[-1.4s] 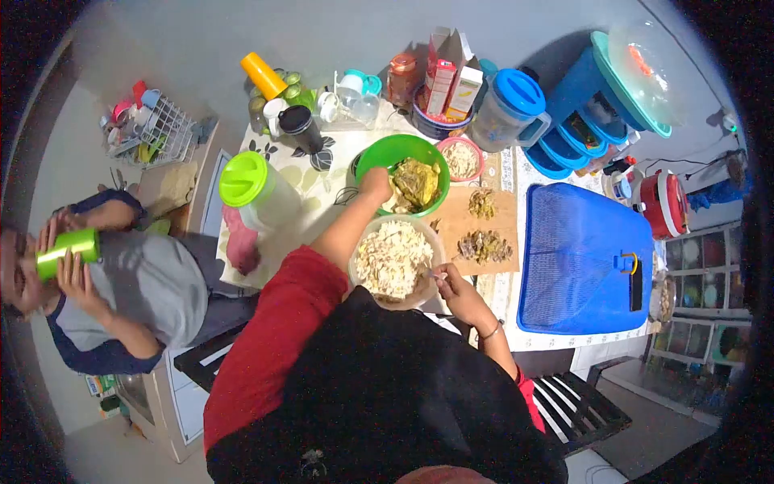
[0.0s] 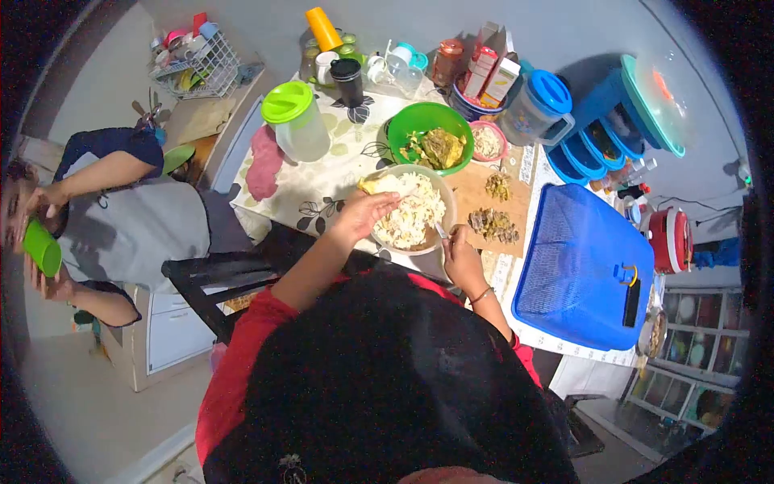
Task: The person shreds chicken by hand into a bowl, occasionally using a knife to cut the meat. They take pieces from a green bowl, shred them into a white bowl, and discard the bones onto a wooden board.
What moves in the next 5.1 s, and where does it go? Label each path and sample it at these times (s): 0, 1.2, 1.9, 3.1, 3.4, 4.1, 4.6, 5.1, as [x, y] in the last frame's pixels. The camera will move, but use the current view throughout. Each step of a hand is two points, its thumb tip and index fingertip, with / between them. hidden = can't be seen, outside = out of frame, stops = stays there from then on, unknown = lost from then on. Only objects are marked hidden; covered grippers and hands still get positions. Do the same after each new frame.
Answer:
piece of cooked chicken: [373, 189] [382, 203] [384, 211] [388, 203] [383, 202] [373, 196] stops
small kitchen knife with dark handle: [443, 235] [432, 226] [420, 248] [427, 246] [431, 241] [426, 238] [424, 243] [415, 242]
left hand: [393, 197]/[395, 188] [398, 205]/[396, 191] [396, 209]/[394, 201] [399, 213]/[399, 195] [395, 212]/[396, 197] [391, 205]/[390, 192] stops
right hand: [446, 242]/[455, 235] [439, 226]/[421, 200] [414, 226]/[403, 212] [420, 231]/[411, 218] [420, 224]/[412, 210] [420, 217]/[409, 199] [415, 217]/[406, 202] [409, 220]/[401, 204]

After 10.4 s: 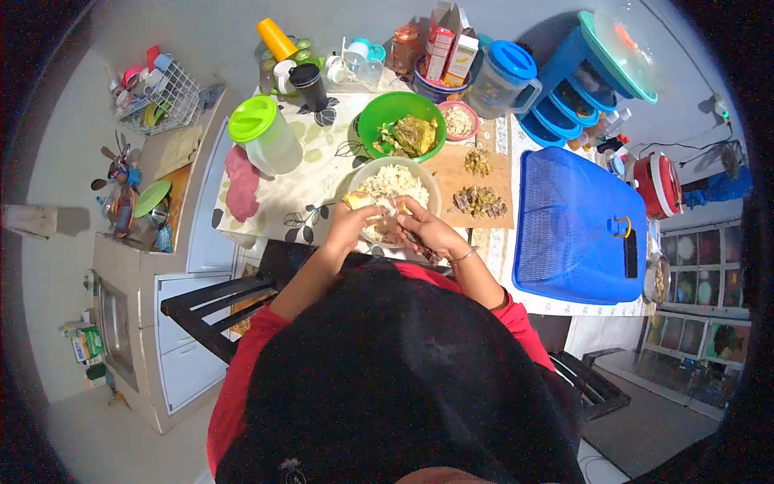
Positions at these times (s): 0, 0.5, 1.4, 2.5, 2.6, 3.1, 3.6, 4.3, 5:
small kitchen knife with dark handle: [412, 237] [417, 233] [408, 234] [420, 226] [415, 235] [419, 228] [422, 222] [412, 229] [411, 232]
right hand: [398, 220]/[390, 203] [403, 210]/[397, 199] [399, 214]/[389, 201] [400, 209]/[389, 197] [397, 214]/[387, 202] [399, 211]/[389, 198] [403, 199]/[395, 188] [396, 210]/[388, 201] [397, 211]/[391, 199]

